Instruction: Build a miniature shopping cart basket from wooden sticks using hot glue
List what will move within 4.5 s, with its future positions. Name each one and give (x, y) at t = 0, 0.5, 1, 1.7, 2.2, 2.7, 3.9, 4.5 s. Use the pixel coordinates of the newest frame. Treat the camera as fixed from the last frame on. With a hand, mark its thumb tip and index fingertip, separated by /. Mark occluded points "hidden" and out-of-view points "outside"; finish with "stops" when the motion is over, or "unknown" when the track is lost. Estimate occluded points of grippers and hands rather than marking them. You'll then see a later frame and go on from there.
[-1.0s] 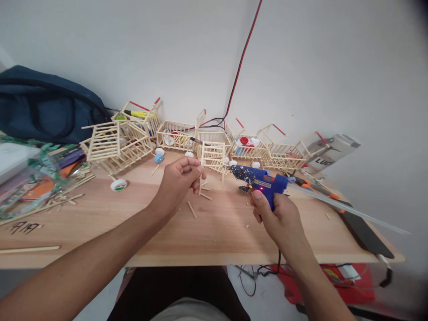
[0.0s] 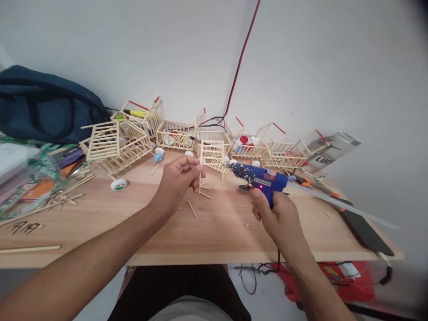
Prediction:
blue hot glue gun: (263, 180) (263, 179) (265, 179) (276, 176) (354, 188) (319, 218) (327, 220) (327, 220)
right hand: (253, 189)/(258, 208) (254, 190)/(259, 209) (256, 190)/(249, 197) (270, 190)/(270, 170) (340, 199)/(358, 183) (314, 226)/(324, 222) (224, 172)/(216, 184) (222, 173)/(216, 186)

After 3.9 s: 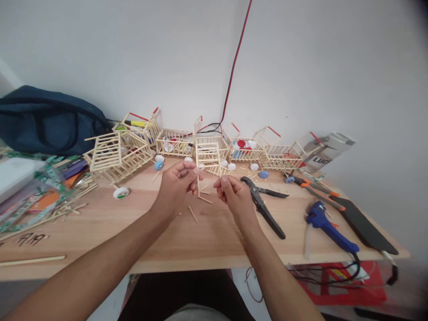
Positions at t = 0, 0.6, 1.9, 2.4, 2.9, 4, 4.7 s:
left hand: (204, 171)/(196, 169) (203, 171)/(196, 170) (203, 170)/(201, 172) (205, 172)/(204, 165) (205, 172)/(206, 176) stops

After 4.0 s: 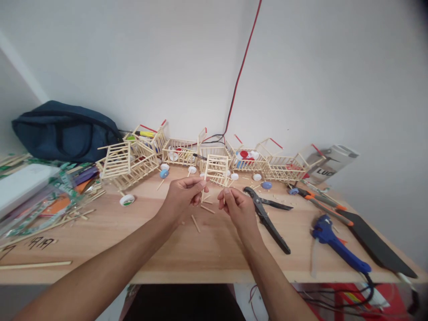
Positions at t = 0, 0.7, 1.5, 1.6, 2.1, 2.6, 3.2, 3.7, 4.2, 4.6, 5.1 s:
left hand: (208, 182)/(207, 191) (210, 182)/(208, 188) (211, 183)/(209, 188) (211, 183)/(209, 188) (210, 181)/(210, 188) (215, 186)/(214, 190) stops

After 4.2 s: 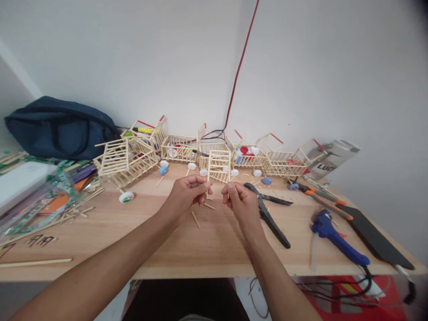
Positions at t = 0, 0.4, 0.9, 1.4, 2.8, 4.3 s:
ladder-shaped wooden stick frame: (219, 167) (219, 167) (219, 167) (219, 167) (218, 168) (186, 128)
left hand: (215, 184)/(210, 188) (215, 184)/(210, 189) (216, 184)/(211, 188) (217, 185)/(212, 189) (217, 185)/(211, 189) (184, 155)/(180, 156)
right hand: (229, 185)/(223, 196) (229, 184)/(223, 196) (229, 185)/(223, 196) (229, 184)/(223, 196) (229, 184)/(223, 196) (185, 194)/(175, 190)

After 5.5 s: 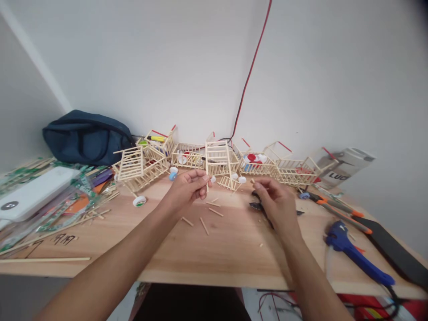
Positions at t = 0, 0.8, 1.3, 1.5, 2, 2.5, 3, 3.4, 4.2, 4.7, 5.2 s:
ladder-shaped wooden stick frame: (219, 160) (226, 168) (227, 169) (228, 170) (225, 172) (221, 171) (225, 174) (226, 174) (229, 173) (209, 153) (201, 146)
short wooden stick: (253, 182) (221, 184) (220, 183) (220, 185) (218, 186) (217, 184) (223, 186) (224, 187) (226, 187) (213, 203) (212, 204)
left hand: (214, 176)/(210, 179) (223, 187)/(219, 190) (224, 189)/(219, 189) (224, 188)/(220, 191) (222, 187)/(215, 196) (216, 185)/(213, 192) (217, 188)/(213, 194) (216, 188)/(213, 194) (222, 189)/(218, 196) (206, 171)/(205, 174) (201, 165)/(198, 170)
right hand: (256, 184)/(253, 184) (225, 181)/(226, 185) (225, 183)/(224, 186) (225, 184)/(225, 188) (221, 187)/(223, 190) (246, 183)/(241, 174) (236, 186)/(226, 193) (231, 188)/(229, 195) (231, 186)/(232, 194) (223, 203)/(221, 207) (191, 219)/(193, 220)

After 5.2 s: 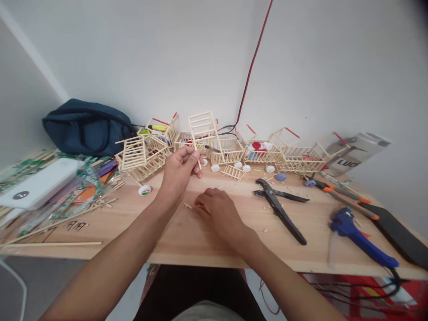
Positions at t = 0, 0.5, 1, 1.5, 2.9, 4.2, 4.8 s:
ladder-shaped wooden stick frame: (204, 133) (202, 132) (206, 135) (219, 150) (225, 156) (228, 158) (230, 158)
short wooden stick: (189, 206) (214, 193) (234, 194) (247, 180) (233, 168) (231, 171) (233, 172)
left hand: (205, 153)/(202, 158) (201, 151)/(200, 155) (207, 154)/(202, 157) (219, 165)/(214, 169) (226, 172)/(221, 178) (221, 173)/(218, 181) (221, 174)/(219, 182)
right hand: (195, 206)/(197, 208) (218, 199)/(217, 199) (230, 196)/(229, 195) (244, 181)/(245, 183) (231, 172)/(229, 170) (238, 173)/(227, 178) (239, 175)/(229, 181)

